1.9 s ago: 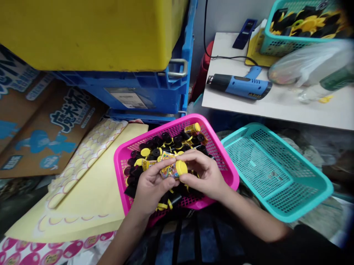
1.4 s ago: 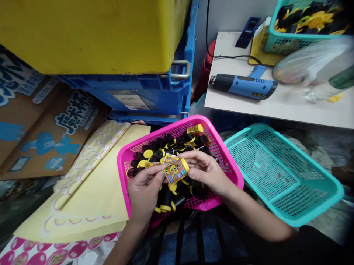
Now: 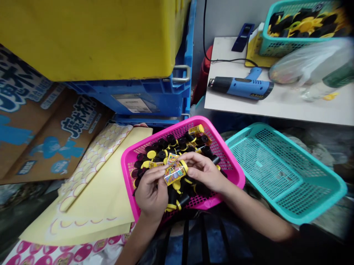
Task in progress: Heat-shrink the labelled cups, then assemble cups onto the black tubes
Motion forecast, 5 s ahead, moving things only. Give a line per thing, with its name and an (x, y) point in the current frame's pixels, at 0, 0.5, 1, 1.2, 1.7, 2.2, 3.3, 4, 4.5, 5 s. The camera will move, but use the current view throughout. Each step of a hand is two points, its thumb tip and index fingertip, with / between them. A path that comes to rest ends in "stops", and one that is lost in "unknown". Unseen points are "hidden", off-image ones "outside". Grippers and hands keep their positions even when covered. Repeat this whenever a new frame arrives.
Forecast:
black tube with yellow cap: (178, 171) (177, 167) (183, 177) (186, 182) (174, 148) hidden (177, 144) stops
yellow printed label sleeve: (174, 173) (173, 168) (179, 178) (183, 182) (173, 148) hidden (178, 146) stops
black tube with yellow cap: hidden hidden hidden hidden hidden hidden (186, 159) (174, 169) (175, 172) (163, 150)
yellow printed label sleeve: hidden hidden hidden hidden (179, 164) (179, 164) (169, 165) (170, 170) (171, 173) (162, 150)
left hand: (165, 174)/(163, 173) (181, 174)/(174, 159) (190, 185)/(184, 170) (194, 195)/(189, 179) (173, 150)/(170, 138) (173, 160)/(170, 149) (164, 165)/(163, 161) (179, 176)/(173, 164) (185, 179)/(180, 165) (164, 151)/(158, 139)
right hand: (187, 172)/(178, 160) (187, 165)/(176, 154) (192, 175)/(177, 167) (193, 185)/(177, 170) (187, 145)/(194, 144) (187, 150)/(192, 141) (190, 160)/(188, 153) (182, 172)/(177, 162) (184, 168)/(175, 165) (189, 153)/(193, 152)

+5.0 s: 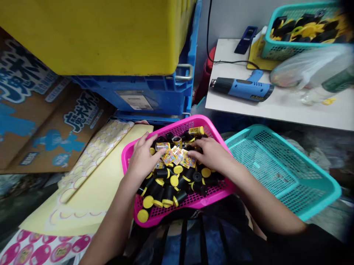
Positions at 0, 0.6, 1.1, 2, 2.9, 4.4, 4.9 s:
yellow printed label sleeve: hidden (175, 150) (160, 156) (168, 167) (169, 167) (169, 166) (170, 155)
left hand: (164, 148)/(158, 135) (183, 155)/(174, 144) (157, 154)/(156, 151) (164, 165)/(166, 160) (166, 163)/(167, 159) (166, 162)/(170, 158) (175, 160)/(174, 147)
right hand: (188, 151)/(191, 150) (184, 146)/(191, 152) (176, 170)/(176, 170) (186, 163)/(185, 156) (184, 160)/(184, 159) (186, 149)/(181, 160) (187, 155)/(184, 155)

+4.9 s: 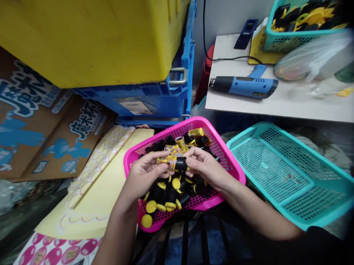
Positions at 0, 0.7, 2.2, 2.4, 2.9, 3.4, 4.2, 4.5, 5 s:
black tube with yellow cap: (180, 163) (178, 167) (161, 151) stops
yellow printed label sleeve: (168, 161) (175, 168) (161, 151) stops
black tube with yellow cap: hidden hidden hidden hidden hidden hidden (168, 159) (169, 160) (176, 164)
yellow printed label sleeve: hidden hidden hidden (190, 170) (183, 166) (172, 160) (154, 167) (159, 166) (165, 167)
left hand: (172, 166)/(171, 153) (191, 173)/(182, 161) (161, 152)/(162, 145) (156, 152)/(160, 149) (177, 166)/(171, 150) (174, 171)/(167, 140) (146, 166)/(148, 162) (149, 167)/(155, 163) (158, 165)/(161, 160)
right hand: (184, 161)/(184, 160) (189, 159)/(172, 155) (189, 167)/(189, 166) (188, 160)/(183, 159) (184, 157)/(182, 159) (170, 165)/(172, 149) (166, 168)/(165, 157) (169, 171)/(169, 155) (174, 172)/(174, 160)

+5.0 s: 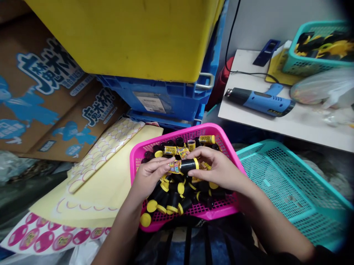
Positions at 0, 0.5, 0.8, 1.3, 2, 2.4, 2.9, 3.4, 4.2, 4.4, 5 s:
black tube with yellow cap: (189, 166) (186, 164) (178, 166) (180, 171) (174, 172) (145, 152) hidden hidden hidden hidden (150, 159)
yellow printed label sleeve: (175, 167) (176, 164) (172, 166) (175, 172) (170, 174) (144, 152) hidden hidden hidden hidden (149, 159)
yellow printed label sleeve: hidden hidden hidden hidden hidden hidden hidden (169, 158) (170, 163) (158, 158) (171, 172)
left hand: (172, 164)/(173, 159) (175, 165)/(176, 155) (184, 174)/(178, 161) (188, 178)/(182, 165) (181, 176)/(176, 165) (147, 152)/(147, 146) (162, 160)/(165, 156) (173, 161)/(166, 149) (173, 162)/(166, 150) (158, 156)/(155, 151) (166, 169)/(171, 165)
right hand: (188, 174)/(187, 161) (183, 174)/(183, 160) (188, 173)/(182, 150) (186, 168)/(175, 163) (181, 169)/(175, 166) (186, 160)/(190, 157) (181, 159)/(188, 152) (175, 165)/(171, 159) (177, 157)/(178, 147) (177, 186)/(170, 179) (202, 168)/(197, 158)

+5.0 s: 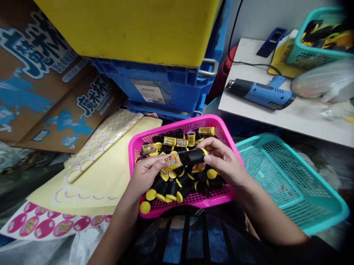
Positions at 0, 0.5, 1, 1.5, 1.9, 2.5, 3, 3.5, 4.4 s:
black tube with yellow cap: (196, 156) (184, 161) (179, 166) (156, 153) (151, 148) (152, 148) (152, 148) hidden hidden
yellow printed label sleeve: (171, 161) (179, 163) (176, 166) (152, 154) (150, 148) (151, 148) (151, 148) hidden hidden
yellow printed label sleeve: (164, 161) (164, 161) (164, 161) (164, 161) (166, 161) (169, 162) (172, 163) (177, 161) (180, 160)
left hand: (167, 159)/(171, 155) (175, 162)/(179, 156) (184, 170)/(182, 159) (147, 151)/(151, 147) (142, 148)/(143, 140) (156, 157)/(158, 150) (163, 163)/(169, 162) (177, 162)/(166, 152) (175, 151)/(171, 147)
right hand: (203, 157)/(198, 148) (188, 166)/(186, 156) (185, 164)/(178, 160) (188, 154)/(183, 155) (168, 165)/(160, 158) (165, 161)/(164, 159) (176, 156)/(175, 168) (178, 155)/(183, 162) (181, 146)/(182, 156)

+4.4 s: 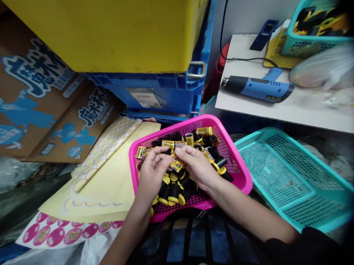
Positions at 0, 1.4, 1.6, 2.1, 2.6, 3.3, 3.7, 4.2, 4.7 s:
yellow printed label sleeve: (176, 163) (178, 145) (178, 150) (167, 152) (167, 154) (173, 157) (174, 159) (174, 151) (184, 168)
black tube with yellow cap: hidden hidden hidden hidden (195, 146) (186, 155) (188, 161) (185, 159) (177, 174)
left hand: (171, 155)/(168, 151) (176, 151)/(173, 149) (182, 155)/(172, 138) (170, 154)/(165, 146) (164, 154)/(163, 150) (166, 156)/(165, 150) (164, 155)/(167, 151) (182, 159)/(169, 138) (187, 176)/(169, 142)
right hand: (175, 149)/(180, 158) (180, 150)/(180, 147) (184, 153)/(180, 151) (184, 162)/(178, 157) (196, 146)/(198, 139) (188, 162)/(183, 149) (183, 166)/(183, 146) (180, 168)/(182, 147) (185, 157)/(189, 159)

